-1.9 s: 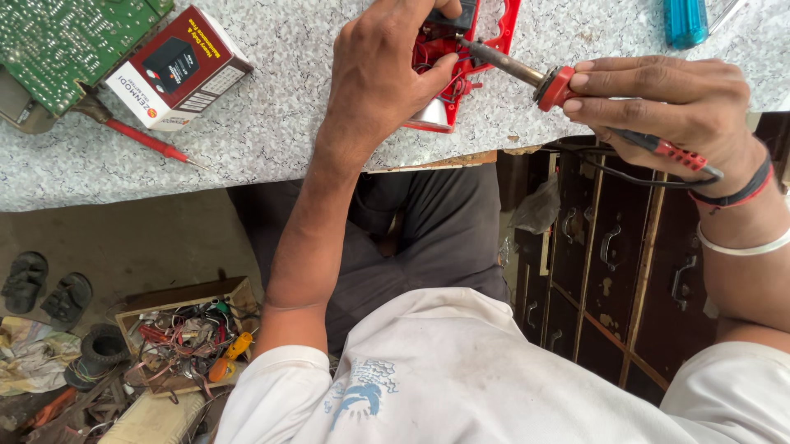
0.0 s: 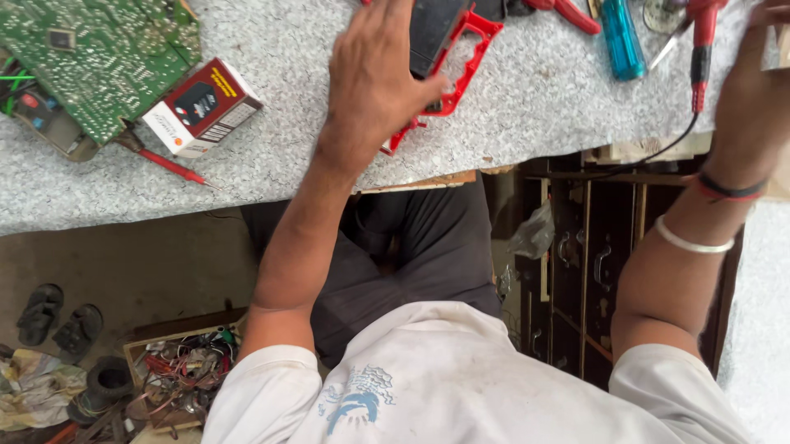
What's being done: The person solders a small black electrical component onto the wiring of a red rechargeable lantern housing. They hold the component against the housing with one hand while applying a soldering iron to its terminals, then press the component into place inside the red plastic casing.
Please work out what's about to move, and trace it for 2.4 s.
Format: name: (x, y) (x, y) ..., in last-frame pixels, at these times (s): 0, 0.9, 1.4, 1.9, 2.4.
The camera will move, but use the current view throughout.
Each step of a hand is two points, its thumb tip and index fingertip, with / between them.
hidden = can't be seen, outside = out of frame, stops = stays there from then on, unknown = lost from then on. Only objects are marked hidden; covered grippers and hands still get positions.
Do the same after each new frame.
red lantern housing half with wiring: (444, 74) (455, 71) (480, 83) (467, 89) (463, 114)
plain dark grey battery: (432, 31) (448, 23) (474, 42) (462, 47) (435, 84)
left hand: (445, 74)/outside (457, 104)/(407, 21) (477, 104)/(430, 29) (468, 100)/(428, 33) (465, 133)/(412, 82)

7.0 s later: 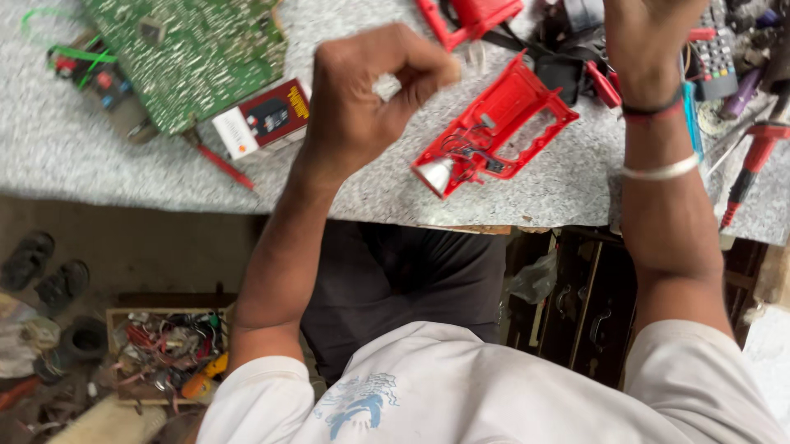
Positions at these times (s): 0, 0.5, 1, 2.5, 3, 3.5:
maroon and white battery box: (263, 120) (263, 120) hidden (315, 176) (320, 192) (348, 183)
white tape strip: (473, 55) (292, 209) hidden hidden (298, 95) (324, 98)
left hand: (453, 70)/(447, 64) (288, 213)/(275, 208) (132, 151)/(145, 151) (284, 106)/(292, 109) (285, 115)/(291, 114) (320, 121)/(320, 118)

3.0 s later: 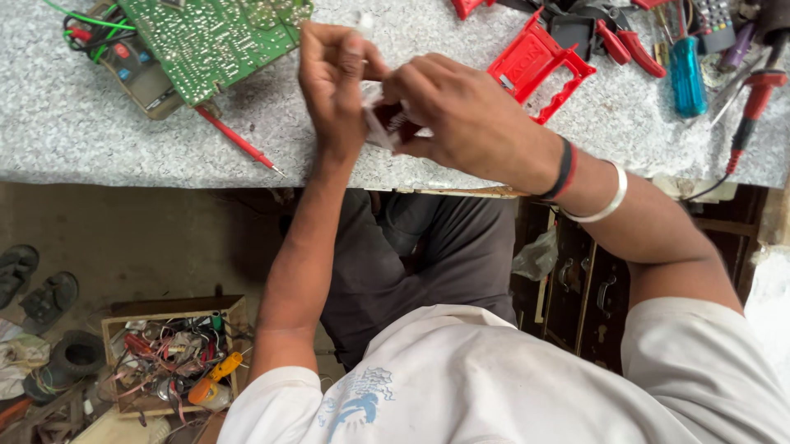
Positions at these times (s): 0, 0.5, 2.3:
maroon and white battery box: (389, 121) (413, 112) (407, 69)
white tape strip: (365, 22) (395, 22) hidden
left hand: (355, 42)/(354, 46) (391, 45)/(386, 47) outside
right hand: (395, 152)/(394, 91) (422, 146)/(444, 116) (396, 104)/(398, 24)

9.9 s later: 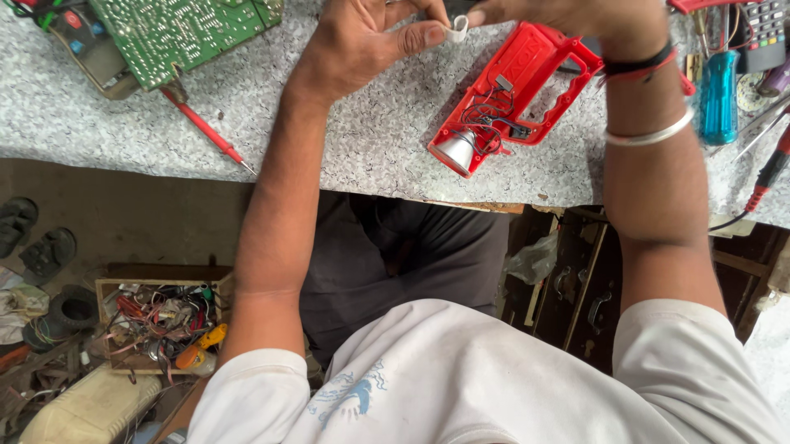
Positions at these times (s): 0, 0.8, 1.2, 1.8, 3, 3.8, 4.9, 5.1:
white tape strip: (458, 28) (449, 66) (453, 46) (453, 48) (442, 22) (440, 4) outside outside
left hand: (444, 37)/(442, 29) (433, 71)/(428, 57) (439, 59)/(432, 43) (444, 41)/(435, 25) (424, 25)/(407, 8) (424, 3)/outside outside (432, 25)/outside
right hand: (499, 26)/(488, 15) (477, 86)/(459, 58) (468, 93)/(462, 33) (457, 79)/(475, 51) (474, 36)/(475, 29) (473, 15)/(489, 1) (475, 13)/outside (480, 26)/outside

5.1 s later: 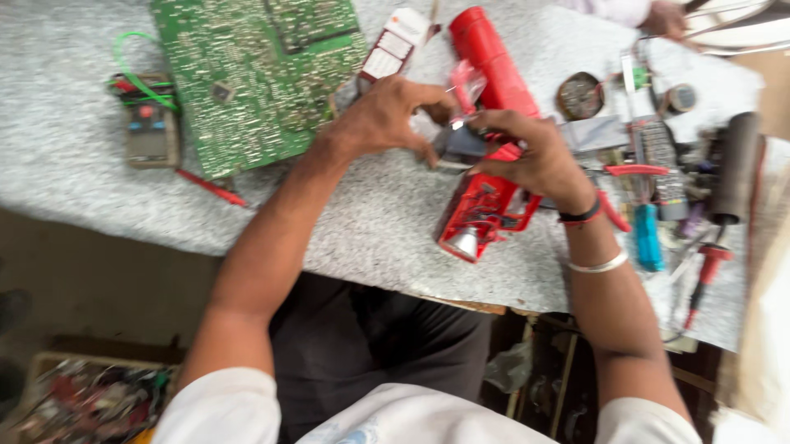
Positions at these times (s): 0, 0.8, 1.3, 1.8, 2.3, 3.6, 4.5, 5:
red lantern housing half with wiring: (484, 207) (484, 207) (484, 207) (484, 207) (499, 207) (490, 236) (478, 224) (436, 201)
black labelled battery: (462, 144) (464, 172) (489, 161) (489, 141) (557, 163) (530, 194) (534, 197) (572, 202)
white tape strip: (455, 146) (469, 159) (477, 167) (476, 136) hidden hidden hidden (535, 207)
left hand: (439, 167)/(457, 117) (439, 205)/(444, 150) (462, 190)/(473, 115) (489, 175)/(478, 131) (491, 244)/(496, 146) (483, 231)/(500, 163) (461, 200)/(473, 180) (415, 171)/(429, 160)
right hand: (476, 172)/(475, 121) (465, 203)/(461, 146) (493, 156)/(497, 126) (537, 161)/(530, 129) (560, 172)/(572, 165) (538, 218)/(526, 169) (534, 224)/(527, 179) (568, 233)/(585, 178)

